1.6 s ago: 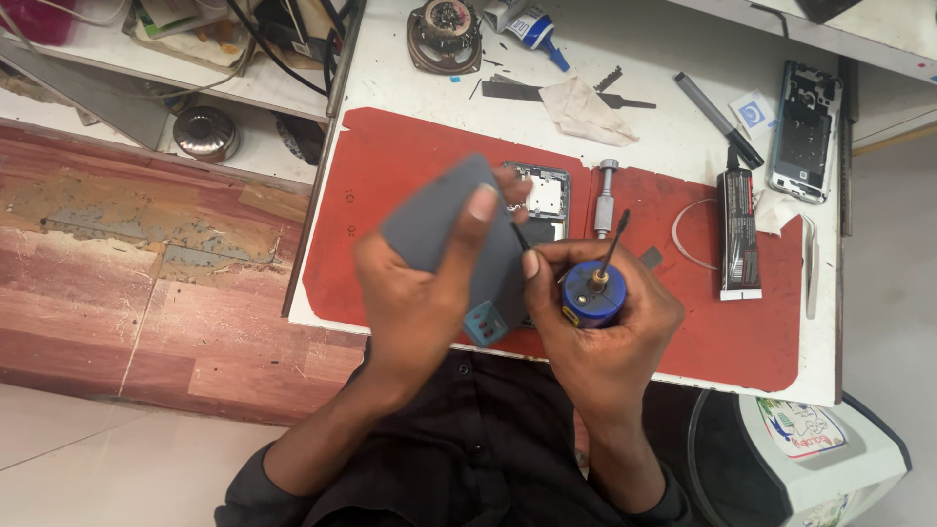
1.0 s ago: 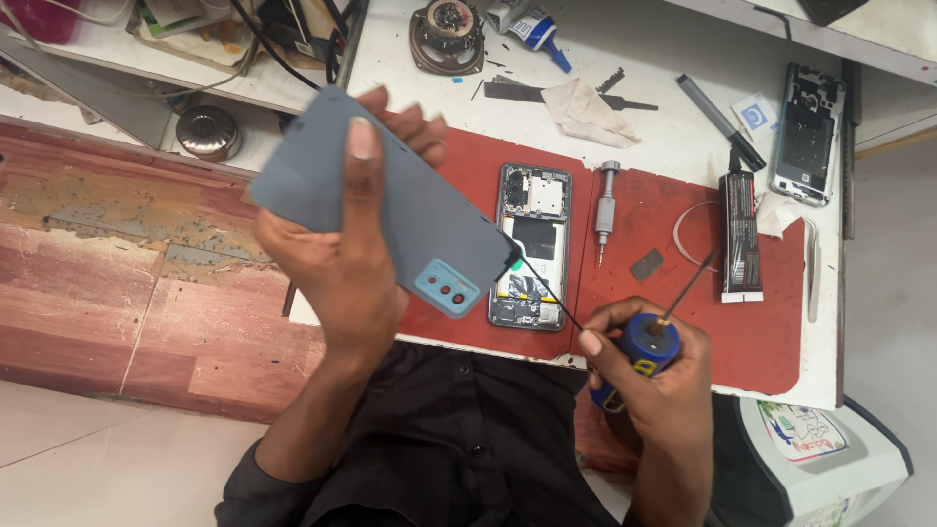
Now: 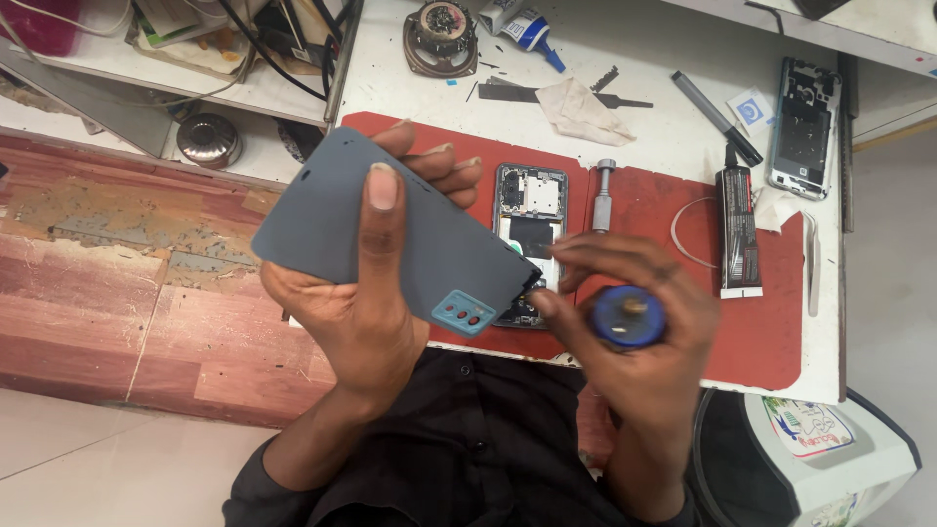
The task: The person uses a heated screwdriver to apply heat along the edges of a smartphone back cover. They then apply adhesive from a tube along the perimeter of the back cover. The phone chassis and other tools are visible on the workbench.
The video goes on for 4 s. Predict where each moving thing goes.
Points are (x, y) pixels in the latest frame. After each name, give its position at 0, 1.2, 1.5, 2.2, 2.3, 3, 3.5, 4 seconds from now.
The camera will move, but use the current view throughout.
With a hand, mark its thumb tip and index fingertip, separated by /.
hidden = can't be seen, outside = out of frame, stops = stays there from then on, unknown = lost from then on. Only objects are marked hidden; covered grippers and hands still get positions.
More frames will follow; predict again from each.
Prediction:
blue-grey phone back cover: (392, 231) (392, 184) (394, 187) (408, 175) (366, 149) (431, 169) (449, 258) (472, 279)
blue-handled heated screwdriver: (627, 318) (586, 302) (593, 313) (584, 346) (574, 384) hidden hidden (842, 274)
black adhesive strip: (527, 283) (523, 260) (530, 267) (521, 313) hidden hidden hidden hidden
left hand: (381, 178)/(405, 147) (503, 231)/(512, 192) (506, 234)/(513, 194) (504, 218)/(507, 176) (480, 187)/(481, 150) (505, 244)/(510, 209) (421, 212)/(371, 133) (401, 272)/(396, 256)
right hand: (547, 290)/(571, 257) (527, 271)/(538, 267) (532, 286)/(538, 276) (516, 354)/(526, 340) (508, 398)/(518, 380) (914, 441)/outside (903, 440)/outside (795, 264)/(877, 155)

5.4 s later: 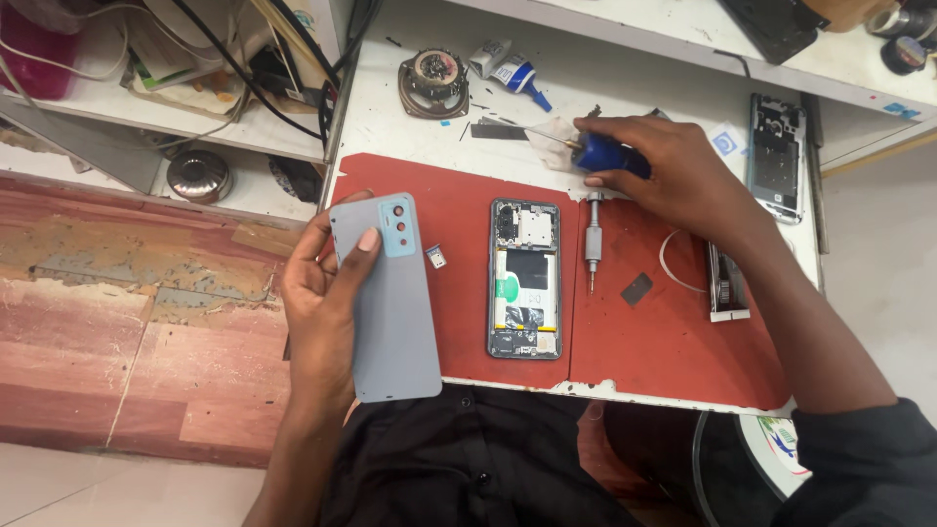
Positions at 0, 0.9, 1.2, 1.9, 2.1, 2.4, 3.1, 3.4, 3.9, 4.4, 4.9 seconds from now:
blue-grey phone back cover: (387, 297) (472, 291) (425, 305) (381, 214) (385, 218) (515, 326) (571, 322) (569, 320) (588, 339) (609, 358) (611, 351)
blue-handled heated screwdriver: (608, 154) (631, 174) stops
red and blue adhesive tube: (725, 275) (744, 286) (640, 369) (674, 303) (681, 307) (689, 317) (707, 356) (723, 370) (710, 346) (737, 389) (740, 404)
left hand: (372, 235)/(358, 198) (526, 262)/(531, 234) (489, 286)/(488, 280) (410, 286)/(395, 253) (424, 273)/(424, 197) (530, 276)/(535, 222) (511, 259)/(578, 228) (526, 252)/(550, 285) (596, 271)/(593, 243) (589, 288)/(591, 262) (584, 273)/(585, 248)
right hand: (588, 183)/(576, 119) (719, 291)/(720, 250) (608, 385)/(607, 322) (710, 312)/(679, 296) (723, 305)/(670, 281) (753, 316)/(661, 284) (785, 440)/(695, 298) (795, 355)/(729, 316) (632, 315)/(652, 310) (637, 333)/(663, 356) (643, 333)/(683, 353)

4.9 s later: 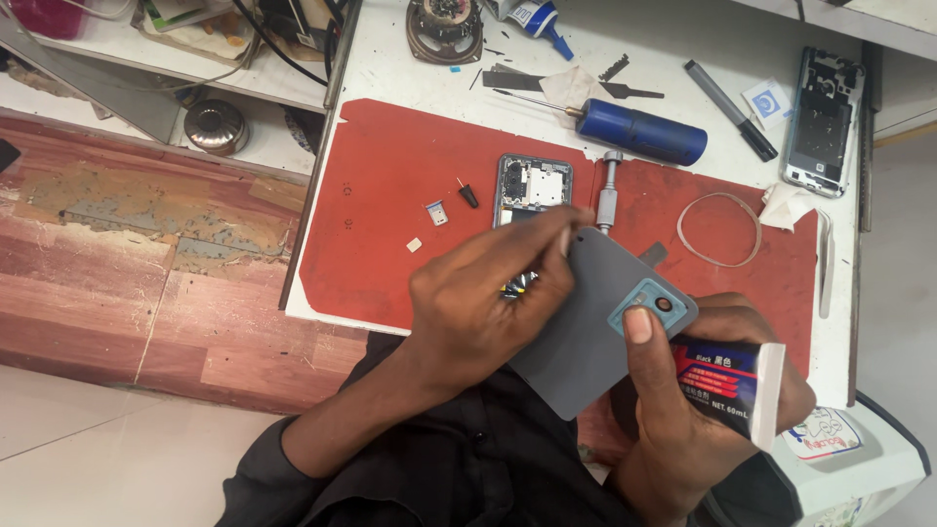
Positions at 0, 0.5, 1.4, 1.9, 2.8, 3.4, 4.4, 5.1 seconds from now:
blue-grey phone back cover: (597, 322) (594, 313) (570, 301) (565, 296) (629, 265) (603, 278) (575, 313) (577, 255)
red and blue adhesive tube: (717, 384) (710, 385) (686, 258) (695, 287) stops
left hand: (571, 237)/(574, 208) (577, 242)/(568, 223) (551, 230)/(523, 151) (537, 221)/(572, 201) (611, 292)/(632, 226) (631, 340)/(658, 264) (547, 235)/(583, 182) (524, 179)/(559, 134)
right hand: (636, 306)/(678, 330) (629, 306)/(670, 325) (650, 253)/(710, 189) (623, 266)/(664, 204) (611, 304)/(651, 301) (586, 334)/(670, 300) outside (623, 281)/(605, 275)

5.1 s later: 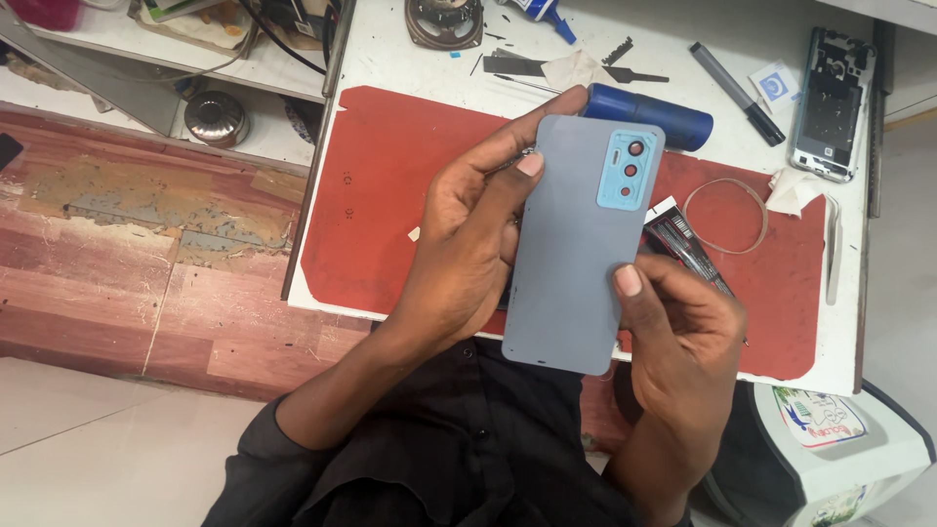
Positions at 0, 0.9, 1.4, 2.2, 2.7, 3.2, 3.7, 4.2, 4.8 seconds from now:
blue-grey phone back cover: (581, 244) (626, 236) (616, 233) (615, 237) (613, 237) (610, 240) (614, 238) (556, 197) (522, 201)
red and blue adhesive tube: (688, 258) (688, 258) (688, 258) (688, 258) (688, 258) (688, 258) (688, 258) (690, 263) (821, 251)
left hand: (528, 166)/(564, 122) (561, 199)/(579, 184) (555, 197)/(567, 189) (558, 199)/(572, 186) (559, 194)/(575, 185) (553, 192)/(570, 173) (558, 193)/(577, 181) (533, 155)/(597, 151) (518, 179)/(540, 125)
right hand: (626, 271)/(609, 266) (655, 285)/(647, 267) (632, 288)/(640, 259) (624, 289)/(615, 269) (616, 289)/(606, 278) (617, 289)/(607, 278) (626, 287)/(616, 267) (676, 239)/(698, 223) (890, 257)/(816, 228)

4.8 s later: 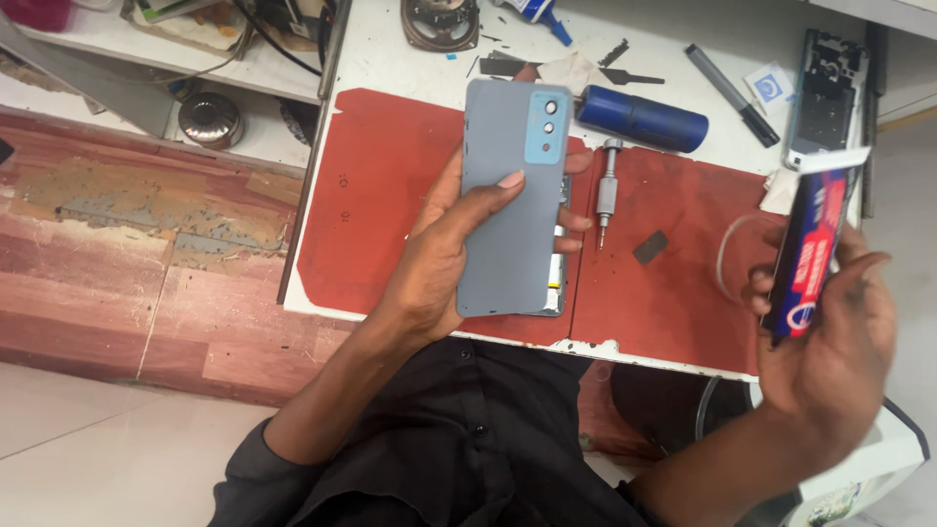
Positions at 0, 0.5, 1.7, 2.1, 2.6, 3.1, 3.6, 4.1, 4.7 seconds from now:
blue-grey phone back cover: (512, 199) (542, 274) (543, 274) (542, 274) (539, 277) stops
red and blue adhesive tube: (813, 246) (774, 251) (630, 330) (629, 327) (620, 329) (636, 325) (633, 331) (638, 331) (657, 326)
left hand: (508, 177)/(530, 122) (575, 236)/(587, 158) (467, 203)/(589, 181) (468, 209)/(585, 182) (469, 211)/(586, 184) (468, 214)/(588, 177) stops
right hand: (882, 251)/(808, 223) (793, 270)/(805, 244) (677, 363)/(643, 287) (669, 361)/(646, 282) (665, 359)/(642, 286) (684, 357)/(668, 282) (683, 357)/(669, 289) (687, 356)/(663, 294) (708, 350)/(678, 291)

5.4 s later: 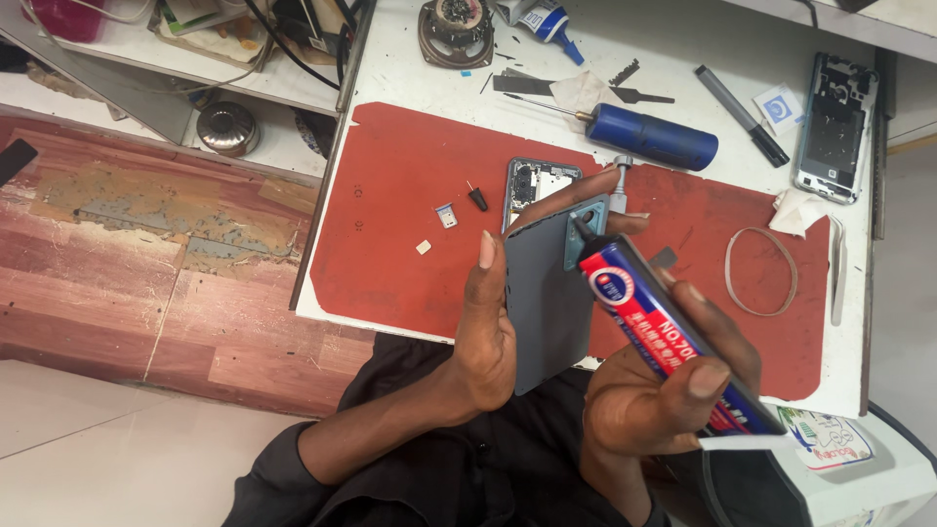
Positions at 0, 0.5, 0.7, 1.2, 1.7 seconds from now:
red and blue adhesive tube: (674, 340) (670, 339) (678, 337) (696, 331) (692, 333)
left hand: (481, 243)/(602, 199) (507, 298)/(491, 234) (477, 242)/(600, 190) (477, 237)/(601, 192) (470, 232)/(598, 187)
right hand: (725, 366)/(692, 304) (720, 368)/(698, 300) (730, 362)/(706, 299) stops

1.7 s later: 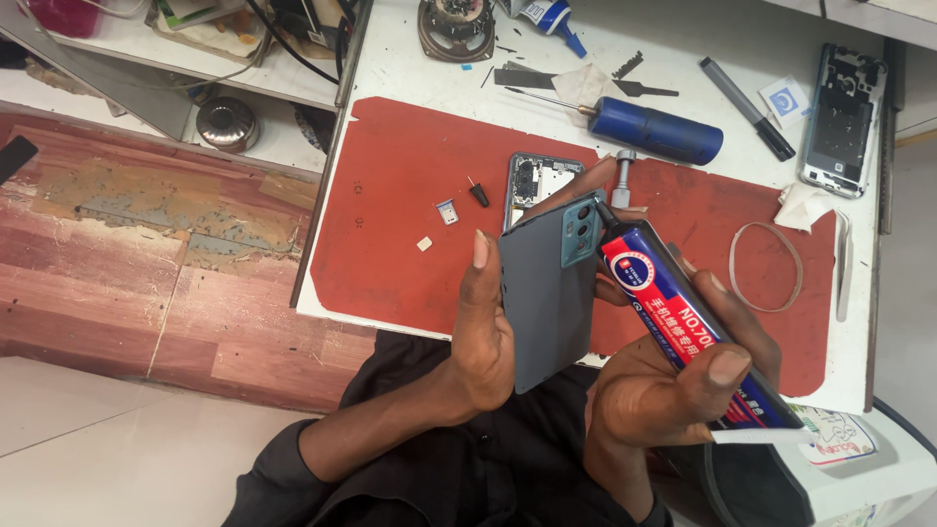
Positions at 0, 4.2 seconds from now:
blue-grey phone back cover: (550, 291) (658, 265)
red and blue adhesive tube: (694, 329) (714, 291)
left hand: (467, 230)/(598, 182) outside
right hand: (738, 355)/(712, 296) (795, 304)/(725, 273)

